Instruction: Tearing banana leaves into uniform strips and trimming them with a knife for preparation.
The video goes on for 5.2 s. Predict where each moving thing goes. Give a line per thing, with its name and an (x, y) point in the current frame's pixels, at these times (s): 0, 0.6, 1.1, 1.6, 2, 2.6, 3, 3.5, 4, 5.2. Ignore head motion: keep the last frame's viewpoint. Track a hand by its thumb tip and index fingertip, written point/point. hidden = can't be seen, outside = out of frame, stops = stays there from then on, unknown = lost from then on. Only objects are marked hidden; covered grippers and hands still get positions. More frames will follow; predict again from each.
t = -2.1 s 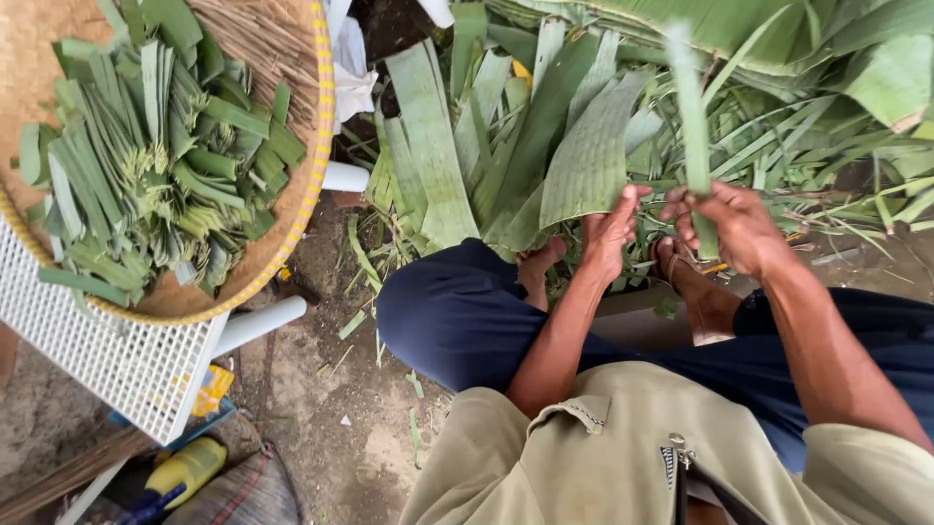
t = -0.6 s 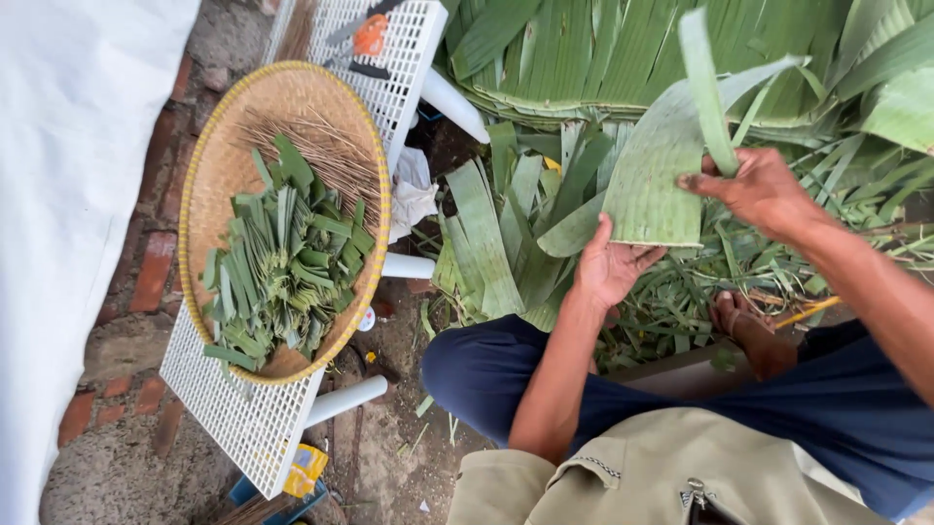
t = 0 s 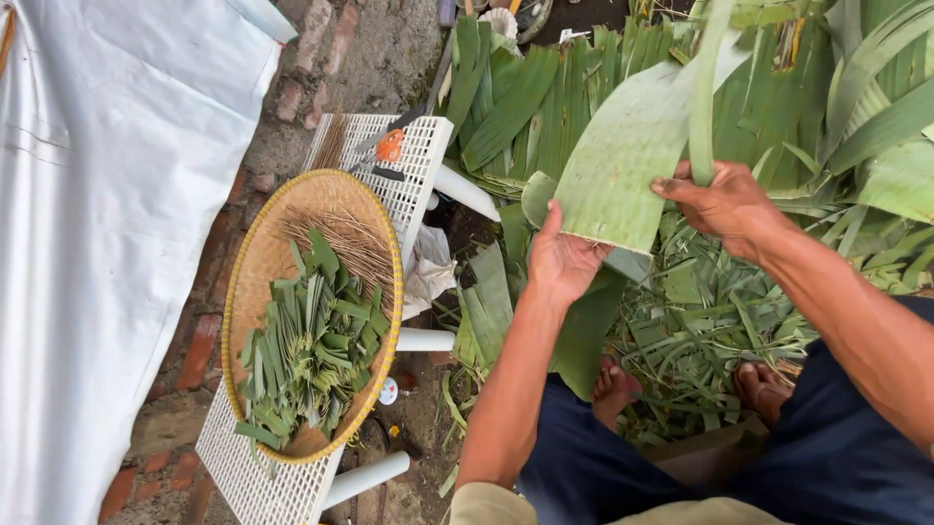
wide banana leaf piece: (625, 160) (588, 178) (642, 196) (622, 189) (646, 188) (634, 169) (637, 155) (635, 167) (633, 166) (628, 158)
bunch of narrow banana leaf strips: (705, 90) (648, 98) (747, 133) (707, 136) (744, 122) (753, 99) (759, 105) (746, 106) (742, 107) (738, 117)
left hand: (554, 199)/(588, 197) (529, 213)/(563, 209) (593, 210)/(626, 205) (583, 217)/(593, 217) (617, 212)/(626, 204) (606, 220)/(619, 202) (615, 216)/(629, 207) (612, 216)/(622, 208) (610, 215)/(621, 206) (612, 221)/(614, 214)
right hand: (657, 187)/(667, 176) (617, 190)/(630, 188) (687, 207)/(741, 214) (657, 200)/(693, 185) (682, 202)/(696, 197) (682, 203)/(704, 210) (685, 195)/(697, 191) (677, 196)/(693, 187) stops

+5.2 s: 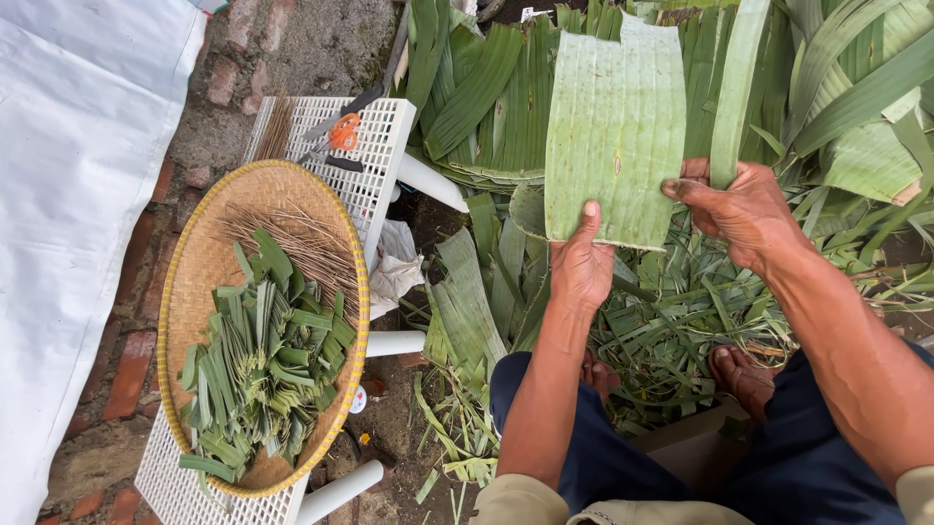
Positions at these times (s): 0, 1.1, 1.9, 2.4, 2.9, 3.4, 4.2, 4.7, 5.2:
wide banana leaf piece: (614, 139) (620, 135) (620, 135) (623, 136) (623, 136) (644, 145) (545, 159) (582, 157) (601, 173)
bunch of narrow banana leaf strips: (736, 90) (728, 100) (726, 101) (724, 104) (722, 106) (764, 96) (787, 89) (720, 101) (745, 65)
left hand: (597, 209)/(598, 201) (600, 213)/(595, 205) (598, 214)/(594, 210) (601, 215)/(591, 206) (603, 214)/(592, 201) (609, 221)/(608, 211) (540, 195)/(553, 173) (575, 192)/(584, 177) (582, 199)/(628, 198)
right hand: (666, 186)/(686, 174) (665, 190)/(694, 200) (664, 191)/(692, 201) (665, 191)/(696, 206) (665, 193)/(696, 208) (687, 171)/(698, 164) (726, 145)/(717, 167) (656, 184)/(655, 176) (665, 181)/(680, 171)

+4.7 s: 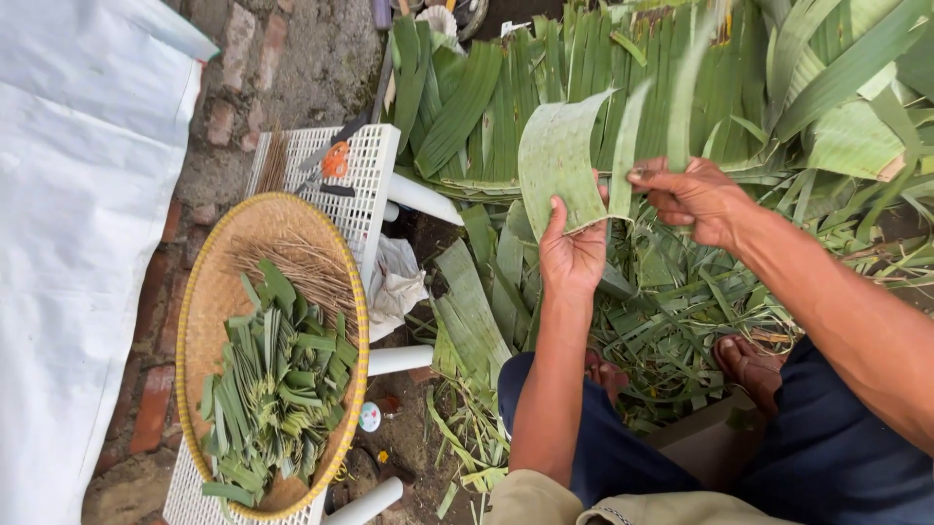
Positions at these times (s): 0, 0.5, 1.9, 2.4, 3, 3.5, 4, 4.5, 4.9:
wide banana leaf piece: (560, 160) (582, 174) (568, 172) (598, 162) (590, 144) (598, 143) (599, 140) (617, 143) (626, 153)
bunch of narrow banana leaf strips: (684, 95) (702, 59) (688, 130) (661, 114) (674, 112) (674, 113) (671, 111) (711, 91) (802, 50)
left hand: (556, 194)/(564, 179) (566, 201)/(610, 196) (579, 198)/(598, 184) (592, 202)/(616, 188) (592, 206)/(590, 231) (599, 205)/(600, 196) (597, 206)/(599, 197) (599, 209)/(608, 212) (596, 208)/(633, 192)
right hand: (632, 180)/(632, 173) (639, 176)/(654, 165) (666, 149)/(651, 150) (624, 185)/(662, 200) (637, 183)/(675, 187) (641, 185)/(670, 196) (640, 186)/(670, 195) (656, 163)/(668, 160) (761, 76)/(774, 63)

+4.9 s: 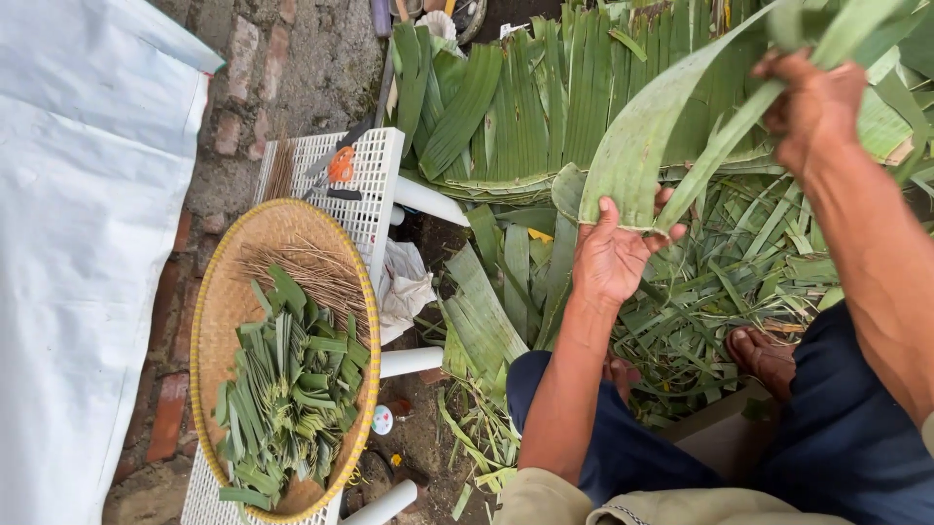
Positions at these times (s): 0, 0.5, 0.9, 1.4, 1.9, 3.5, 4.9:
wide banana leaf piece: (635, 143) (520, 147) (562, 145) (552, 133) (575, 158) (618, 147) (546, 151)
bunch of narrow banana leaf strips: (810, 32) (714, 90) (649, 130) (702, 79) (749, 93) (680, 105) hidden
left hand: (607, 200)/(643, 182) (529, 199)/(540, 180) (559, 198)/(574, 182) (568, 198)/(588, 189) (576, 197)/(593, 193) (605, 199)/(617, 211) (546, 203)/(571, 188)

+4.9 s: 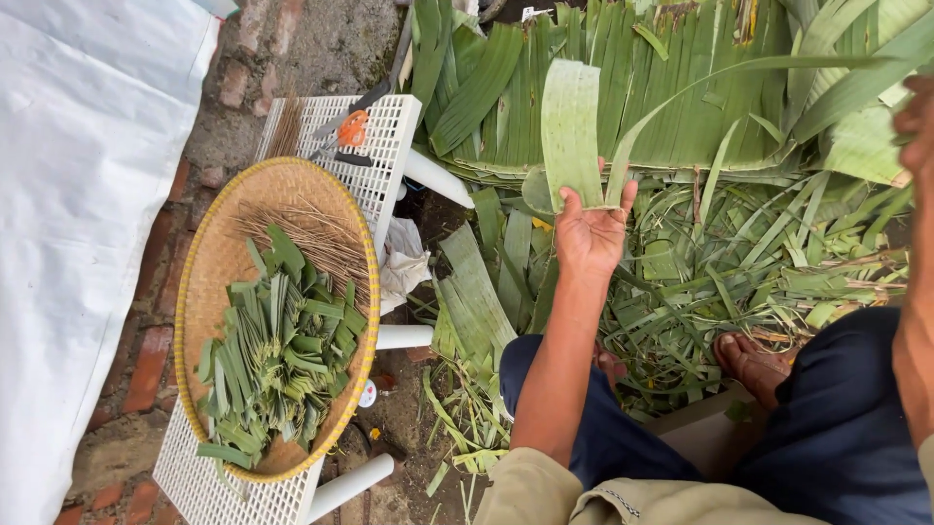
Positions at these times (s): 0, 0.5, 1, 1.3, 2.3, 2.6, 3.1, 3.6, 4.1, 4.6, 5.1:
wide banana leaf piece: (571, 131) (604, 141) (579, 132) (596, 143) (639, 138) (637, 135) (636, 137) (675, 120) (577, 139) (585, 141) (608, 132)
bunch of narrow banana leaf strips: hidden (687, 104) (805, 63) (763, 90) (715, 97) (712, 97) (709, 99) (786, 69) (761, 83) (734, 98) (729, 108)
left hand: (564, 184)/(591, 171) (582, 192)/(610, 189) (562, 191)/(578, 187) (581, 183)/(599, 179) (627, 192)/(622, 228) (627, 192)/(629, 218) (625, 194)/(628, 220) (636, 203)/(646, 214) (589, 190)/(608, 185) (591, 187)/(616, 181) (602, 188)/(621, 193)
right hand: (927, 71)/(880, 77) (650, 168)/(668, 169) (747, 78)/(759, 91) (727, 114)/(717, 110) (653, 168)/(675, 171) (652, 169)/(676, 173) (648, 167)/(684, 168) (726, 95)/(736, 89) (887, 49)/(865, 64) (684, 134)/(686, 149) (654, 164)/(683, 178)

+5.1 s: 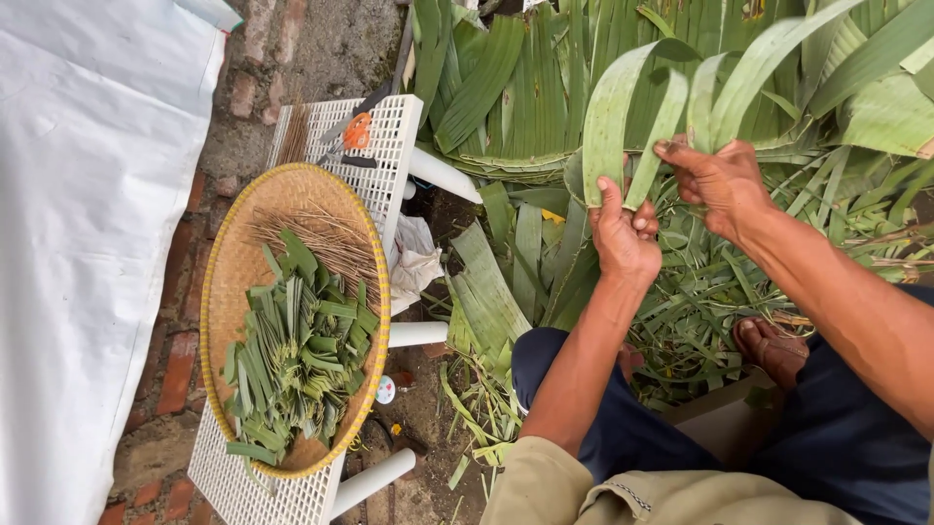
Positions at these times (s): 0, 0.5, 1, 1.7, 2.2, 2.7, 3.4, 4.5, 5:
wide banana leaf piece: (607, 120) (596, 127) (642, 117) (684, 108) (677, 116) (674, 118) (675, 116) (673, 114) (699, 120)
bunch of narrow banana leaf strips: (730, 88) (820, 66) (715, 94) (739, 74) (733, 79) (728, 81) (729, 80) (730, 81) (795, 54)
left hand: (603, 177)/(623, 181) (602, 188)/(630, 199) (642, 185)/(656, 210) (635, 177)/(659, 169) (637, 179)/(662, 168) (636, 181)/(658, 168) (634, 182)/(657, 172) (634, 181)/(655, 171) (639, 189)/(665, 180)
right hand: (656, 150)/(686, 163) (805, 68)/(819, 65) (673, 136)/(676, 146) (674, 147)/(702, 153) (666, 156)/(694, 169) (667, 160)/(694, 176) (664, 161)/(696, 174) (666, 162)/(693, 176) (737, 94)/(744, 94)

